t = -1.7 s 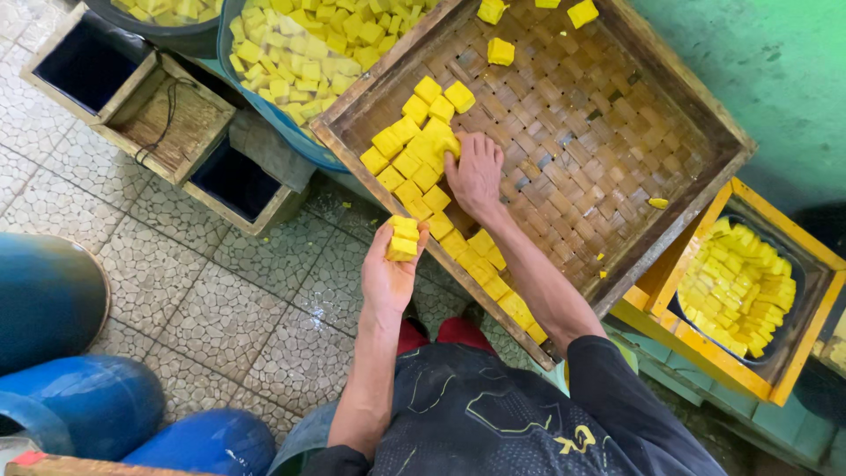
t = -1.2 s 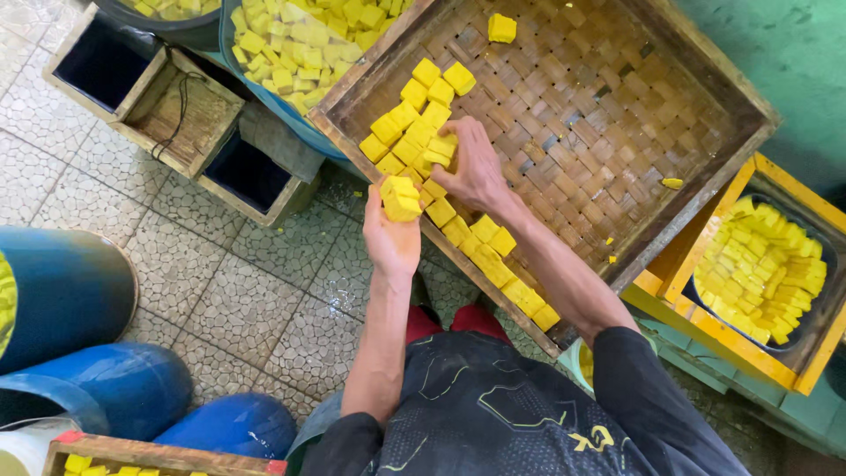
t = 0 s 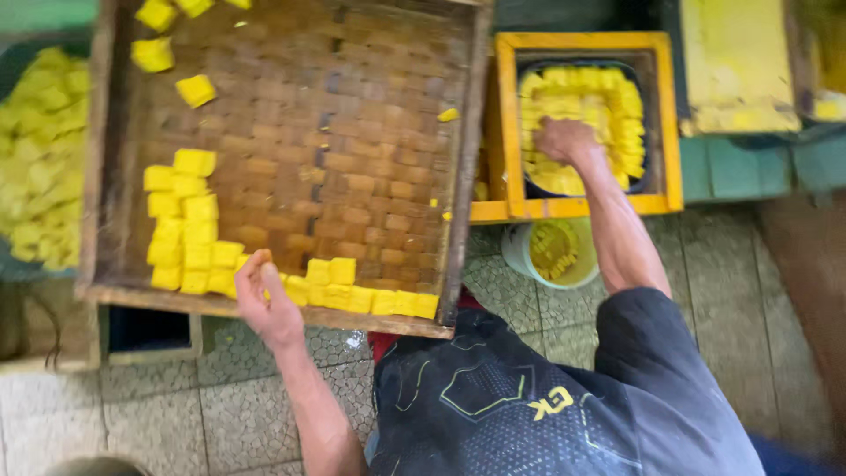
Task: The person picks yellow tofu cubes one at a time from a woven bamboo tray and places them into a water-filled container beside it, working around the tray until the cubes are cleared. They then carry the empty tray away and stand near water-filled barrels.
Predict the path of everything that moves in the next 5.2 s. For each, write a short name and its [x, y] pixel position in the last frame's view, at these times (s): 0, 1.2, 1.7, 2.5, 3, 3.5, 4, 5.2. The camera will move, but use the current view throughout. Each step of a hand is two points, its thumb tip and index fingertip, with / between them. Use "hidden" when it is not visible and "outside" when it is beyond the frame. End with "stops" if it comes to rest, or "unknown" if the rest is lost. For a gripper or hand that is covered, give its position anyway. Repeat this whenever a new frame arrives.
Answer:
handful of yellow tofu cubes: [193, 169] [147, 192] [541, 88] hidden hidden hidden hidden hidden
stack of yellow tofu cubes: hidden hidden [332, 270] [332, 270] [326, 271] [247, 271] [236, 309] [313, 241]
left hand: [269, 267]/[262, 255] [257, 258]/[243, 252] [259, 268]/[247, 262] [233, 288]/[217, 279] [224, 318]/[217, 314] [218, 296]/[195, 289] [200, 322]/[216, 292] [260, 237]/[289, 192]
right hand: [530, 131]/[541, 123] [143, 203]/[135, 167] [535, 84]/[539, 69] [348, 250]/[346, 235] [325, 279]/[316, 257] [252, 292]/[231, 262] [164, 195]/[165, 172] [307, 259]/[302, 202]

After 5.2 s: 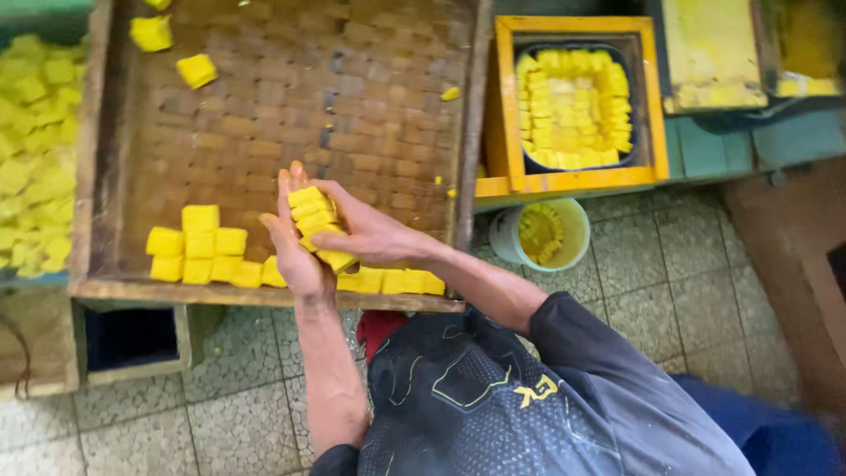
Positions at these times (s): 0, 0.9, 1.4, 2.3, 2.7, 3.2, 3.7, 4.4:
handful of yellow tofu cubes: [201, 225] [201, 225] [208, 213] [249, 192] [549, 85] hidden hidden hidden
yellow tofu cube: [164, 242] [136, 249] [145, 250] [192, 239] [477, 104] [468, 115] [246, 258] [195, 324]
left hand: [266, 219]/[293, 175] [171, 241]/[154, 235] [175, 234]/[142, 223] [173, 246]/[161, 234] [460, 106]/[452, 94] [451, 123]/[442, 111] [250, 256]/[231, 253] [200, 318]/[185, 316]
right hand: [315, 241]/[306, 185] [437, 115]/[439, 96] [205, 222]/[203, 202] [243, 197]/[240, 160] [552, 76]/[547, 74] [545, 103]/[530, 69] [228, 221]/[203, 206] [199, 282]/[168, 274]

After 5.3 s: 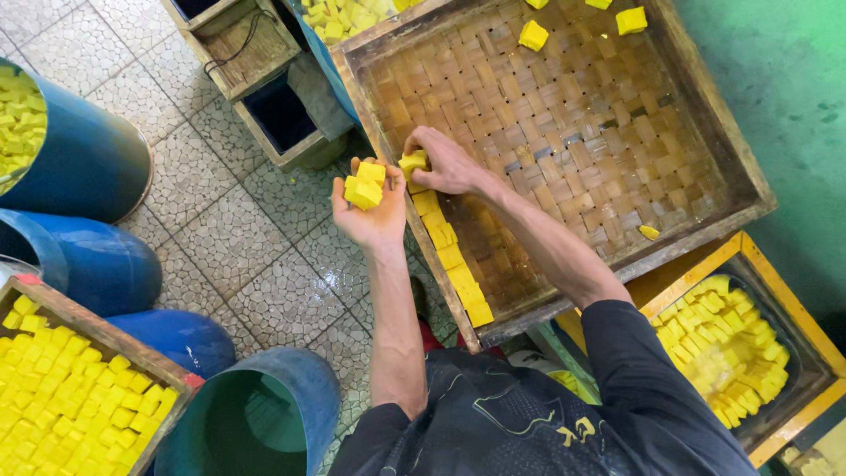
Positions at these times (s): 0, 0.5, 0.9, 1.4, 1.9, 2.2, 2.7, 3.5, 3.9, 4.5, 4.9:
yellow tofu cube: [362, 193] [381, 186] [529, 198] [709, 370] hidden hidden hidden hidden hidden hidden hidden
handful of yellow tofu cubes: [414, 164] [438, 168] [518, 226] [691, 377] hidden hidden hidden hidden hidden hidden hidden
stack of yellow tofu cubes: hidden hidden hidden hidden hidden hidden hidden [400, 198] [480, 226] [744, 357] hidden
left hand: [337, 180]/[353, 160] [338, 174]/[365, 162] [497, 166]/[540, 163] [697, 330]/[706, 322] [428, 179]/[421, 158] [415, 212]/[409, 195] [425, 201]/[424, 196] [395, 203]/[389, 185] [444, 205]/[474, 197] [599, 282]/[612, 275] [458, 241]/[447, 213]
right hand: [415, 173]/[411, 151] [443, 185]/[441, 152] [524, 239]/[569, 194] [703, 372]/[733, 373] [716, 300]/[732, 299] [480, 214]/[479, 204] [464, 187]/[464, 176] [450, 252]/[442, 227] [474, 256]/[499, 218] [723, 359]/[769, 356] [731, 329]/[764, 319]

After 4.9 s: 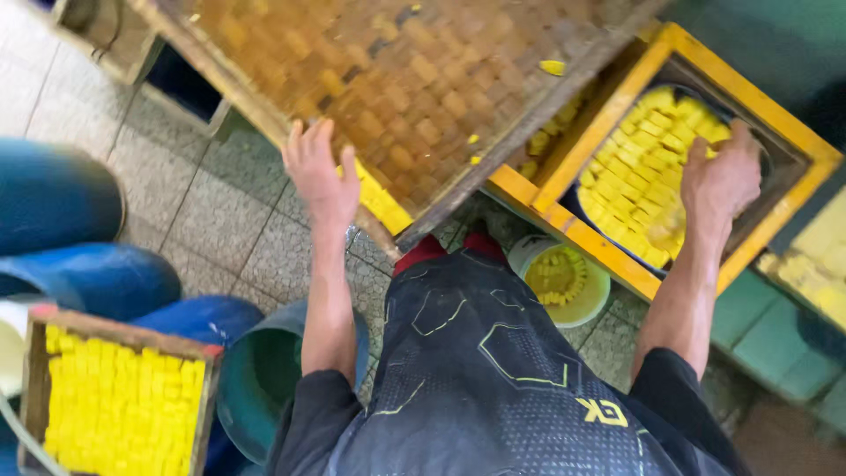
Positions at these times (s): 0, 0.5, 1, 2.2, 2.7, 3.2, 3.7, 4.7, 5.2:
woven bamboo tray with wooden frame: [397, 33] [397, 33] [397, 33] [397, 33] [397, 33] [397, 33] outside [458, 33] [411, 38]
yellow tofu cube: hidden hidden [338, 168] [417, 126] [413, 125] [413, 125] [332, 62] [286, 154] [237, 113]
handful of yellow tofu cubes: [393, 216] [393, 216] [390, 217] [433, 159] hidden hidden hidden hidden hidden
left hand: [352, 150]/[328, 123] [359, 178]/[356, 160] [333, 174]/[330, 154] [420, 142]/[448, 120] [350, 135]/[352, 120] [408, 123]/[392, 92] [330, 61]/[329, 40] [280, 150]/[289, 146] [244, 122]/[238, 114]
right hand: [688, 142]/[725, 117] [382, 178]/[373, 152] [403, 226]/[391, 207] [428, 178]/[442, 130] [666, 225]/[686, 223] [626, 94]/[646, 84] [441, 201]/[506, 171] [668, 113]/[698, 102] outside

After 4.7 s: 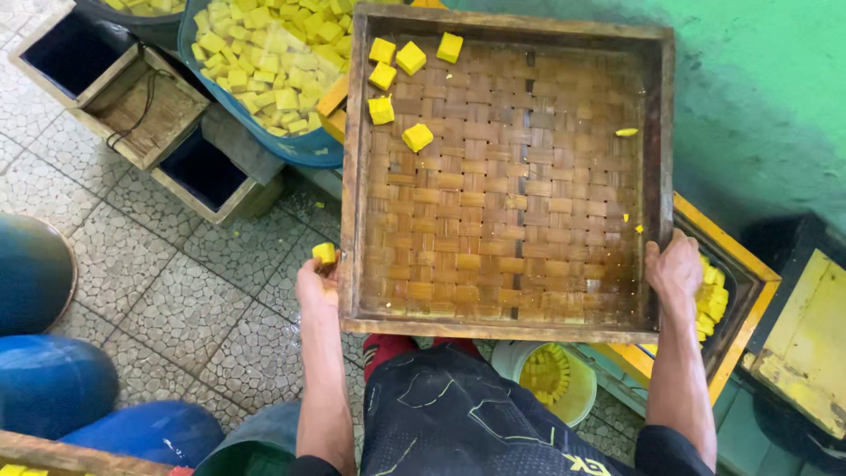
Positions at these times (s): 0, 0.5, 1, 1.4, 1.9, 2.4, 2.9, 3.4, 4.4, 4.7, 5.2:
woven bamboo tray with wooden frame: [509, 175] [501, 182] [501, 182] [501, 182] [528, 176] [476, 180] [479, 192] [508, 150] [502, 143] stops
yellow tofu cube: [324, 253] [307, 216] [349, 199] [345, 146] hidden hidden hidden hidden hidden hidden hidden
pair of yellow tofu cubes: [431, 53] [431, 53] [407, 57] [382, 94] [480, 210] [652, 316] hidden hidden hidden hidden hidden
yellow tofu cube: [382, 52] [382, 52] [382, 52] [382, 52] [382, 52] [382, 52] [382, 52] [382, 52] [355, 160] [355, 196] [358, 211]
yellow tofu cube: [382, 77] [382, 77] [382, 77] [382, 77] [382, 77] [382, 77] [382, 77] [382, 77] hidden hidden [386, 198]
left hand: [317, 248]/[324, 244] [308, 224]/[300, 217] [347, 206]/[338, 190] [318, 148]/[334, 133] [405, 200]/[390, 170] [336, 276]/[324, 247] [365, 334]/[339, 304] [431, 269]/[390, 264] [337, 230]/[332, 222] [331, 195]/[341, 185] [324, 209]/[342, 199]
right hand: [650, 243]/[670, 236] [486, 75]/[486, 74] [398, 40]/[418, 25] [375, 106]/[384, 73] [497, 222]/[499, 182] [648, 317]/[670, 314] [647, 316]/[646, 323] [553, 216]/[558, 201] [357, 170]/[351, 147] [369, 181]/[362, 162] [387, 209]/[393, 187]

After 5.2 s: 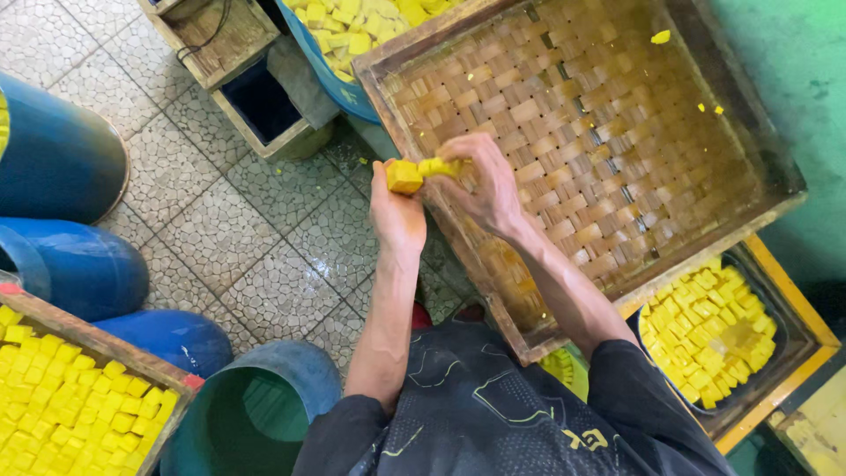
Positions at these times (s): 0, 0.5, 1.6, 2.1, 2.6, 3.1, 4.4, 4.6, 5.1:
woven bamboo tray with wooden frame: [575, 135] [575, 135] [575, 135] [575, 135] [575, 142] [548, 154] [223, 270] [239, 306] [292, 369]
yellow tofu cube: [403, 176] [525, 230] hidden hidden hidden hidden hidden hidden hidden
yellow tofu cube: [438, 168] [545, 202] hidden hidden hidden hidden hidden hidden hidden
yellow tofu cube: [481, 167] [481, 167] [481, 167] [481, 167] [481, 167] [481, 167] [319, 341] hidden hidden
left hand: [370, 166]/[390, 159] [525, 206]/[543, 171] [427, 234]/[433, 221] [320, 202]/[322, 194] [349, 152]/[354, 148] [400, 193]/[395, 175] [315, 292]/[313, 296] [332, 271]/[352, 282] outside
right hand: [437, 180]/[449, 157] [520, 240]/[565, 189] [705, 344]/[704, 344] [754, 333]/[735, 327] [698, 281]/[724, 280] [676, 243]/[692, 232] [282, 280]/[192, 224] [261, 282]/[163, 270] [276, 291]/[226, 313]

